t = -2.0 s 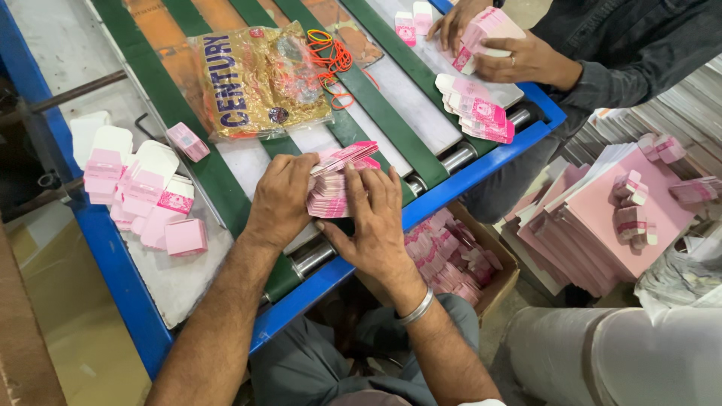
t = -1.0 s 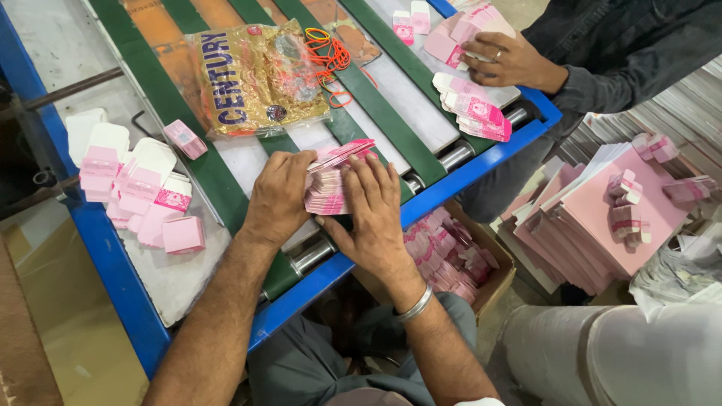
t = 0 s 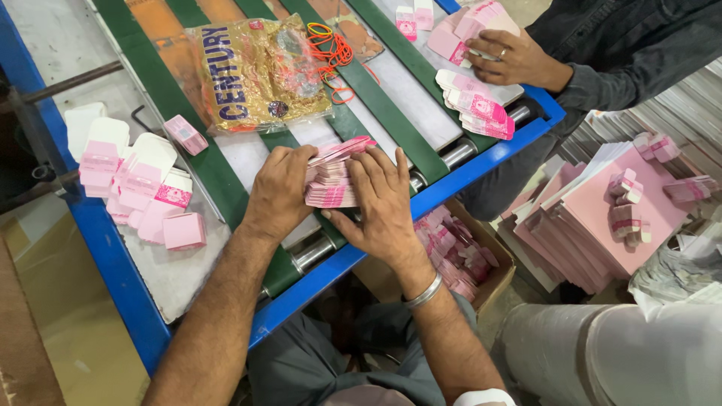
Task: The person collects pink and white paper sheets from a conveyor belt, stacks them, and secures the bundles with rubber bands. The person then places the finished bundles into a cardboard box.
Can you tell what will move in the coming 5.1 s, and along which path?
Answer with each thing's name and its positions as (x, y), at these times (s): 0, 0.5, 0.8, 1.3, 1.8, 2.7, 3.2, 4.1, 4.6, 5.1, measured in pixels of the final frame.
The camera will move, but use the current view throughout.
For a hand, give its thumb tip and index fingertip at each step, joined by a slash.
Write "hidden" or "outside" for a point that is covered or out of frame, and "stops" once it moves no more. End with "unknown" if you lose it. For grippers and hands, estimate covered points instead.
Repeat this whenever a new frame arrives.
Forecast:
stack of pink and white flat cartons: (334, 174) (333, 177) (333, 177) (332, 177) (333, 177) (339, 179) (352, 163) (375, 151) stops
pink and white flat carton: (147, 171) (147, 171) (147, 171) (147, 171) (147, 171) (147, 171) (147, 171) (140, 176) (148, 188) (141, 190)
left hand: (322, 187)/(316, 151) (318, 185)/(314, 154) (313, 181)/(314, 152) (316, 182)/(313, 151) (321, 189)/(313, 150) (316, 186)/(322, 153) (333, 186)/(322, 149) (352, 164)/(347, 139) (353, 161)/(350, 139) (348, 159)/(354, 142)
right hand: (325, 213)/(350, 159) (322, 219)/(348, 154) (321, 222)/(346, 155) (321, 221)/(338, 159) (324, 218)/(339, 167) (329, 219)/(343, 163) (325, 191)/(341, 142) (168, 183)/(119, 158) (174, 192)/(133, 165) (184, 208)/(114, 173)

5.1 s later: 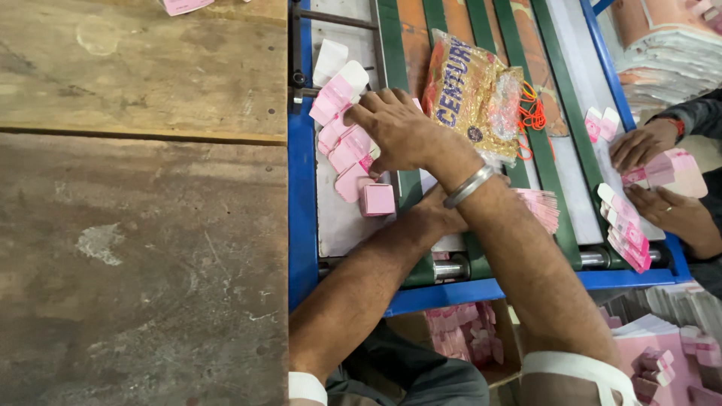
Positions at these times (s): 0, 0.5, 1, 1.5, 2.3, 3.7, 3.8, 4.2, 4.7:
stack of pink and white flat cartons: (537, 210) (554, 205) (522, 210) (479, 213) (500, 211) (501, 193) stops
pink and white flat carton: (357, 144) (371, 159) (394, 185) (477, 178) (501, 172) hidden hidden hidden hidden
left hand: (505, 207)/(514, 196) (499, 221)/(502, 189) (473, 195)/(483, 178) (459, 206)/(473, 189) (471, 226)/(486, 184) (475, 229)/(486, 153) (475, 227)/(473, 148) (467, 218)/(473, 154) (470, 223)/(475, 154)
right hand: (375, 176)/(346, 119) (392, 152)/(377, 129) (430, 190)/(426, 181) (510, 193)/(515, 182) (530, 185)/(529, 173) (500, 220)/(528, 169) (501, 224)/(529, 169) (499, 221)/(535, 175) (493, 222)/(535, 176)

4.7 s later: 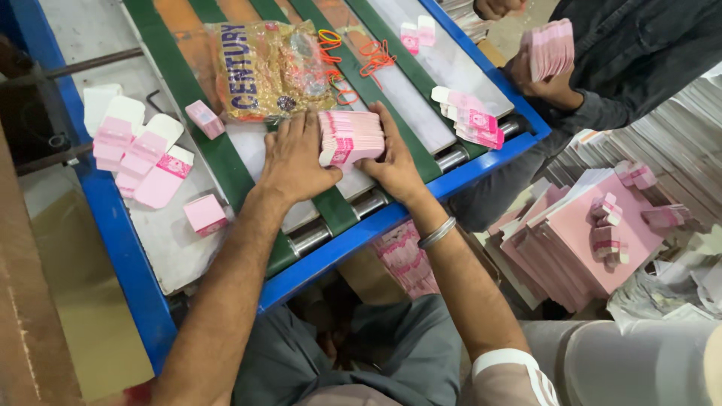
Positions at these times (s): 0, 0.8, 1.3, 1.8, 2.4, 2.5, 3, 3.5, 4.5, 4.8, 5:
stack of pink and white flat cartons: (351, 136) (340, 134) (319, 147) (323, 149) (320, 150) (316, 151) (313, 155) (329, 155) (345, 151) stops
left hand: (337, 174)/(309, 109) (331, 171)/(304, 115) (314, 187)/(271, 121) (320, 191)/(290, 125) (326, 187)/(294, 139) (325, 187)/(295, 140) (324, 194)/(288, 114) (323, 193)/(309, 126) (339, 185)/(319, 141) (346, 188)/(317, 140) (344, 189)/(314, 142)
right hand: (359, 163)/(377, 103) (345, 160)/(365, 103) (333, 179)/(344, 118) (329, 176)/(341, 127) (329, 183)/(335, 99) (326, 182)/(317, 107) (323, 180)/(314, 132) (323, 181)/(316, 133) (378, 73)/(380, 69) (374, 66)/(375, 67) (396, 47)/(397, 48)

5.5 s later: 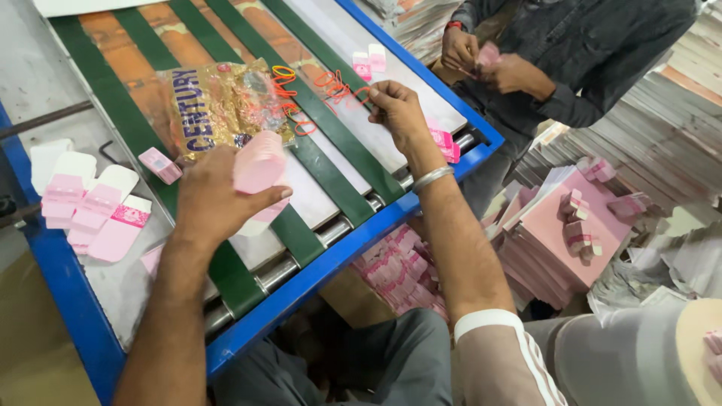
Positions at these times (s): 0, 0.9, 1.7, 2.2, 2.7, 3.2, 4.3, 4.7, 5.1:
stack of pink and white flat cartons: (261, 178) (338, 326) (343, 384) (353, 375) (350, 363) (347, 352) (339, 383) (366, 402) (337, 400)
orange rubber band: (363, 96) hidden (390, 401) outside outside (366, 400) (391, 385) (399, 373) (373, 379)
left hand: (285, 193)/(234, 171) (311, 344)/(331, 278) (348, 401)/(352, 352) (368, 403)/(350, 363) (355, 387)/(343, 342) (341, 361)/(337, 332) (298, 365)/(353, 355) (327, 374)/(383, 370) (324, 389)/(348, 367)
right hand: (374, 89)/(372, 92) (372, 305)/(368, 301) (426, 405)/(388, 382) outside/(373, 398) outside/(360, 400) outside (444, 383)/(418, 373) (447, 365)/(390, 359) (396, 393)/(401, 393)

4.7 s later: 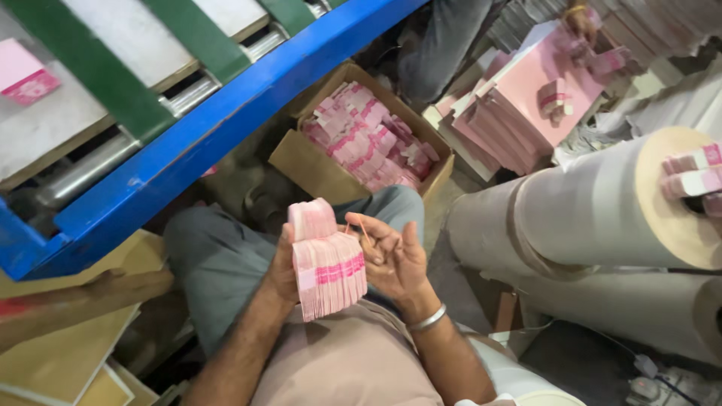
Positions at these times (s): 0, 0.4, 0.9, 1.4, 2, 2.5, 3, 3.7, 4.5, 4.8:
stack of pink and white flat cartons: (325, 259) (295, 260) (337, 255) (322, 220) (300, 215) (274, 252) (275, 307) (290, 311) (322, 302) (329, 278)
orange rubber band: (361, 233) (339, 250) hidden hidden hidden hidden (337, 299) (370, 308) (361, 263) hidden
left hand: (279, 229)/(345, 234) (277, 245)/(309, 233) (345, 251)/(332, 233) (327, 215)/(308, 206) (254, 191)/(293, 177) (226, 217)/(287, 223) (223, 264)/(296, 276) (268, 286)/(317, 287) (287, 276)/(332, 263) (318, 271)/(331, 253)
right hand: (412, 223)/(352, 221) (362, 263)/(367, 264) (385, 263)/(362, 249) (313, 320)/(316, 264) (343, 252)/(339, 236) (328, 292)/(337, 293) (360, 297)/(365, 294) (410, 318)/(408, 308) (379, 269)/(382, 265) (412, 296)/(372, 275)

